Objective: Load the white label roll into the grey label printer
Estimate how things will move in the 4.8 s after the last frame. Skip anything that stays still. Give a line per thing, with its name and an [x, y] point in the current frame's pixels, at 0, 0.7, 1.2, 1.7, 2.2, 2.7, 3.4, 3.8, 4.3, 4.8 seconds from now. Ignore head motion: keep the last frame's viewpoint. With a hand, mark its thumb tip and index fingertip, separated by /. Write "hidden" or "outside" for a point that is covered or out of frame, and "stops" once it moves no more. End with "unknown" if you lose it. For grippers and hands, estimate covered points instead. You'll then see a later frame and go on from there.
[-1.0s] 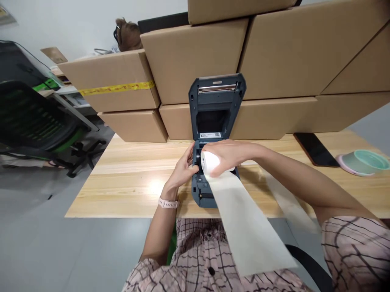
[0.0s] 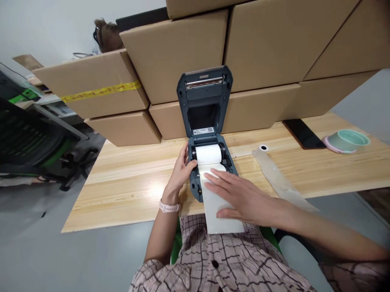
grey label printer with hinged lid: [206, 138] [206, 136] [215, 164] [214, 164] [213, 165] [213, 165] [214, 165] [214, 145] [207, 137] [208, 137]
left hand: [198, 160]/[190, 140] [227, 219]/[229, 192] [196, 208]/[197, 199] [207, 178]/[180, 160] [220, 220]/[219, 228] [209, 211]/[209, 220] [196, 198]/[188, 177] [184, 151]/[177, 134] [196, 164]/[188, 143] [193, 165]/[192, 147]
right hand: [214, 219]/[201, 186] [235, 57]/[215, 63] [242, 207]/[225, 180] [247, 193]/[229, 186] [247, 187]/[227, 186] [217, 191]/[215, 177] [247, 200]/[241, 170] [235, 145]/[251, 99] [210, 109]/[213, 77] [211, 167]/[186, 144]

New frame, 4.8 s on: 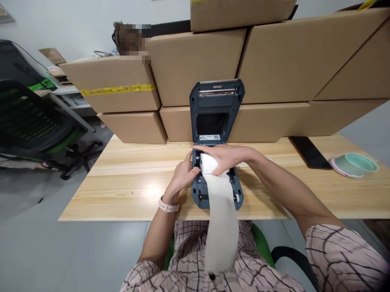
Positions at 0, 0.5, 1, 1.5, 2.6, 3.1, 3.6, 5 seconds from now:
grey label printer with hinged lid: [213, 142] [213, 142] [213, 142] [213, 142] [213, 142] [213, 142] [213, 142] [217, 170]
large white label roll: [211, 164] [241, 143] stops
small white paper roll: [269, 163] [269, 163] [269, 163] [216, 167] [212, 167] stops
right hand: [213, 173]/[191, 147] [236, 148]/[234, 124] [268, 163]/[258, 152] [216, 172]/[205, 161] [229, 214]/[214, 212] [228, 214]/[219, 214] [212, 232]/[213, 198] [246, 196]/[229, 181]

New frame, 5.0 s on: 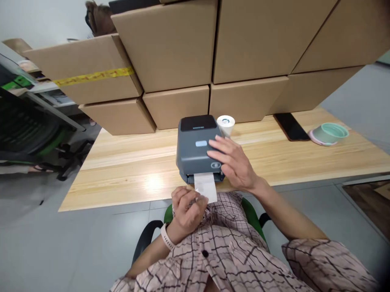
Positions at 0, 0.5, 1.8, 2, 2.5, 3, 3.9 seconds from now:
grey label printer with hinged lid: [200, 148] [200, 151] [198, 148] [198, 148] [197, 128] stops
small white paper roll: [199, 149] [199, 149] [199, 149] [199, 149] [199, 149] [198, 148] [248, 140]
left hand: [202, 195]/[205, 203] [194, 182]/[201, 168] [202, 195]/[198, 207] [176, 187]/[179, 182] [187, 147]/[175, 132] stops
right hand: [222, 165]/[207, 154] [216, 176]/[205, 167] [199, 170]/[199, 162] [218, 176]/[216, 154] [220, 125]/[235, 89] [197, 144]/[196, 147] [248, 144]/[242, 134]

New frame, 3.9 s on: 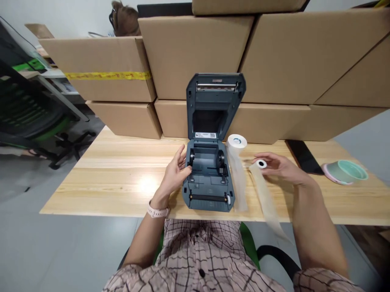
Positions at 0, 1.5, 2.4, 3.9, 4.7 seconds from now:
large white label roll: [236, 146] [203, 162] [207, 162] stops
left hand: [193, 166]/[184, 144] [192, 166]/[186, 146] [215, 216]/[219, 186] [185, 205]/[174, 195] [207, 233]/[199, 246]
right hand: [261, 171]/[254, 158] [200, 173]/[195, 160] [261, 122]/[251, 108] [219, 207]/[214, 180] [215, 207]/[210, 184]

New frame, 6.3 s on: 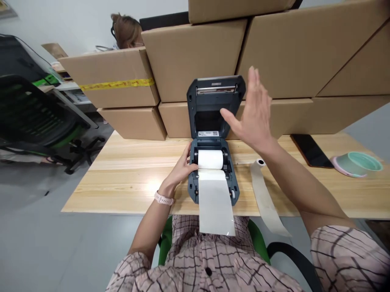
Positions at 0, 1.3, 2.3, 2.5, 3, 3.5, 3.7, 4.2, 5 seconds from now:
grey label printer with hinged lid: [212, 141] [212, 141] [212, 141] [212, 141] [212, 141] [212, 141] [212, 141] [215, 159] [214, 170]
large white label roll: [210, 160] [243, 153] stops
small white paper roll: [260, 164] hidden [252, 168] [212, 168] stops
left hand: [200, 167]/[192, 141] [197, 167]/[194, 144] [198, 168]/[195, 144] [198, 168]/[194, 144] [200, 167]/[194, 144] [204, 169]/[200, 148] [218, 204]/[229, 194] [181, 198]/[186, 188] [196, 198]/[182, 184]
right hand: [223, 113]/[240, 74] [245, 158]/[235, 130] [248, 180]/[232, 167] [208, 172]/[200, 163] [217, 200]/[211, 193] [221, 208]/[211, 199] [258, 139]/[253, 123] [259, 131]/[229, 122] [230, 198]/[220, 177]

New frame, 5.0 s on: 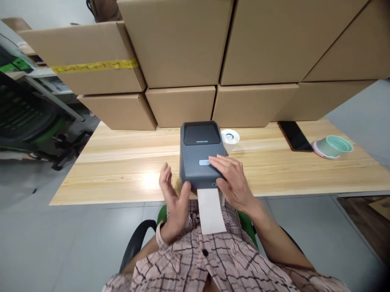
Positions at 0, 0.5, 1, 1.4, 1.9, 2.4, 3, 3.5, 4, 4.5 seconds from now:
grey label printer with hinged lid: [203, 155] [202, 154] [202, 154] [202, 140] [201, 127] stops
large white label roll: [230, 140] [230, 140] [230, 140] [230, 140] [230, 140] [230, 140] [230, 140] [230, 140] [230, 140] [241, 125]
small white paper roll: [201, 154] [201, 154] [201, 154] [201, 154] [201, 154] [200, 155] [254, 151] [272, 151] [243, 149] hidden
left hand: [185, 181]/[172, 170] [215, 210]/[213, 225] [167, 178]/[174, 179] [188, 144]/[181, 130] [195, 151]/[184, 132] [187, 153]/[181, 130] [190, 152]/[183, 131] [190, 152]/[184, 132] [189, 152]/[183, 131] [188, 152]/[182, 129]
right hand: [217, 179]/[208, 160] [216, 181]/[206, 161] [214, 176]/[206, 161] [228, 136]/[240, 82] [202, 134]/[188, 128] [196, 154]/[182, 145] [256, 154]/[251, 139] [263, 156]/[259, 139] [237, 146]/[230, 125] [234, 132]/[222, 117]

